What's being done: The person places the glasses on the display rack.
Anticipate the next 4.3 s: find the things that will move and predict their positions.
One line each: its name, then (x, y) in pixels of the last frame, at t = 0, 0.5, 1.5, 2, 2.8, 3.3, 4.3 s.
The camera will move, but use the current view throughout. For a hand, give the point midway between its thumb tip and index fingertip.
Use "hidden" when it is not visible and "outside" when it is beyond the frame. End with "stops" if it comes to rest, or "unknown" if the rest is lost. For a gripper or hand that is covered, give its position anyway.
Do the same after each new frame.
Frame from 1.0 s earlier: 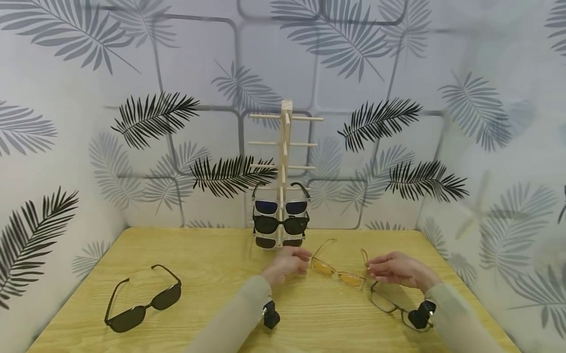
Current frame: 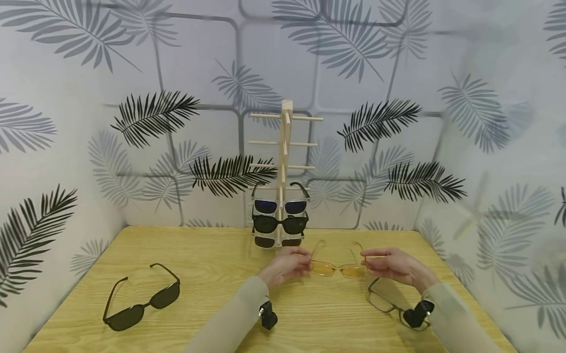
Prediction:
orange-tinted glasses: (338, 268) (339, 267) (349, 250) (350, 236) (343, 223) (337, 214) (297, 195)
left hand: (311, 250) (311, 251) (316, 233) (315, 222) (308, 207) (300, 200) (267, 184)
right hand: (360, 250) (360, 249) (371, 232) (374, 221) (371, 206) (365, 198) (328, 181)

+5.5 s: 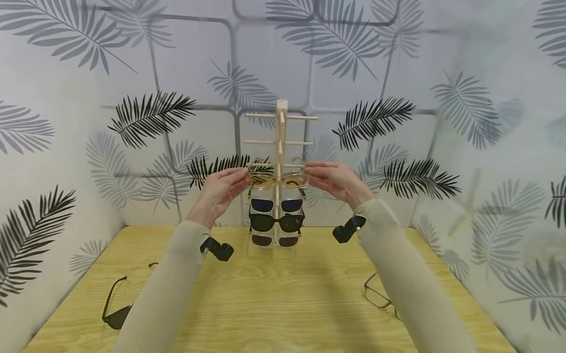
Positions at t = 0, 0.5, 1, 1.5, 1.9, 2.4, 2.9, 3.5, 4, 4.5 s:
left hand: (251, 170) (253, 168) (254, 168) (252, 168) (250, 167) (257, 170) (278, 182) (301, 218) (316, 237) (323, 240)
right hand: (307, 168) (308, 169) (307, 169) (307, 169) (311, 172) (322, 182) (326, 192) (335, 212) (351, 228) (371, 236)

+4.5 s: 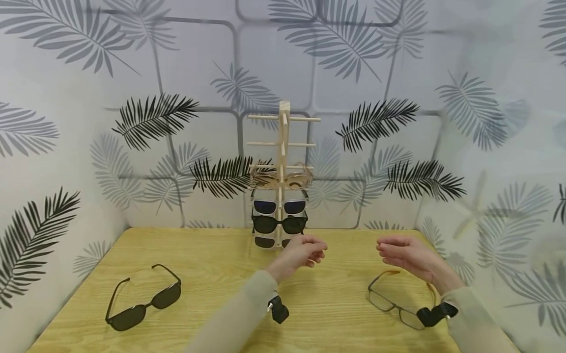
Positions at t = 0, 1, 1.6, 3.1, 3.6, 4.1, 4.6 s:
gray eyeglasses with orange tips: (395, 307) (395, 307) (395, 307) (378, 288) (371, 280) (365, 268) (365, 260)
left hand: (326, 242) (351, 259) (360, 272) (350, 264) (343, 257) (337, 248) (337, 237)
right hand: (374, 238) (408, 269) (422, 290) (395, 271) (387, 260) (387, 252) (386, 245)

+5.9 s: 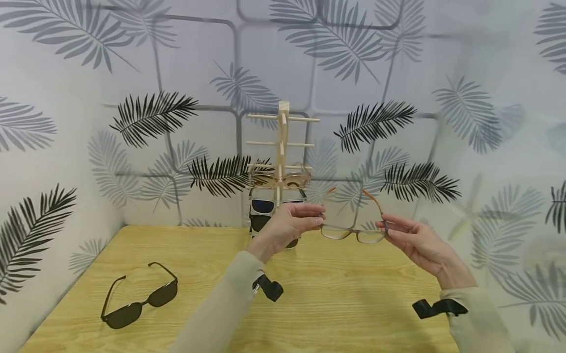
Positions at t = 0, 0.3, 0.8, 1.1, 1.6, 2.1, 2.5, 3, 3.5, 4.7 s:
gray eyeglasses with orange tips: (353, 231) (350, 225) (342, 213) (335, 205) (322, 195) (311, 182) (303, 174) (290, 169) (284, 157) (281, 153)
left hand: (320, 212) (317, 205) (309, 195) (303, 187) (291, 179) (280, 172) (273, 166) (264, 161) (258, 152) (259, 147)
right hand: (380, 219) (377, 213) (370, 202) (365, 194) (352, 185) (342, 176) (334, 168) (322, 162) (314, 153) (309, 150)

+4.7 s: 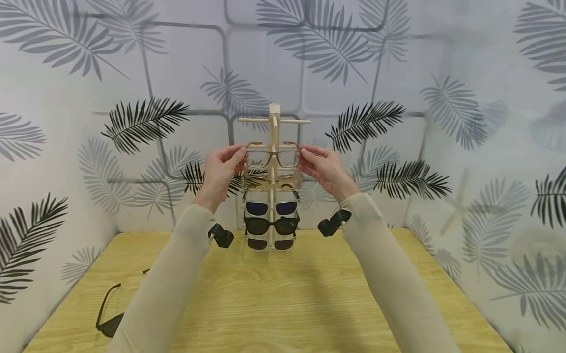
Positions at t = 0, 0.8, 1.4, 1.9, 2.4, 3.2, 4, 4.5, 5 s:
black sunglasses: (119, 320) (119, 320) (119, 320) (119, 320) (119, 320) (119, 320) (119, 320) (119, 320) (119, 304)
left hand: (251, 150) (248, 150) (242, 163) (234, 185) (217, 206) (176, 239) (132, 277) (118, 296) unknown
right hand: (300, 151) (305, 152) (303, 158) (287, 175) (266, 199) (232, 240) (200, 270) (188, 277) (180, 280)

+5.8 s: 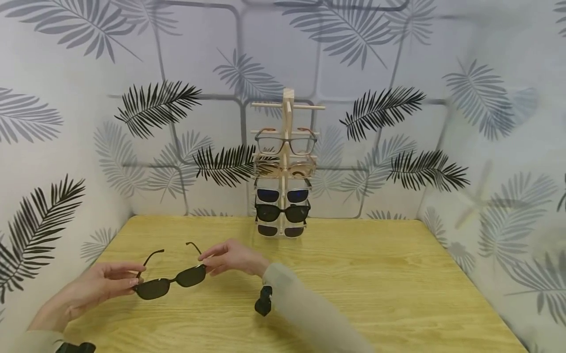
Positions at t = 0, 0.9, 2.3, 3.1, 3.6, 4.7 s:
black sunglasses: (172, 281) (185, 246) (206, 214) (225, 181) (239, 162) (262, 124)
left hand: (154, 266) (164, 232) (177, 201) (192, 168) (202, 149) (225, 113)
right hand: (210, 254) (226, 225) (245, 197) (263, 168) (277, 152) (303, 114)

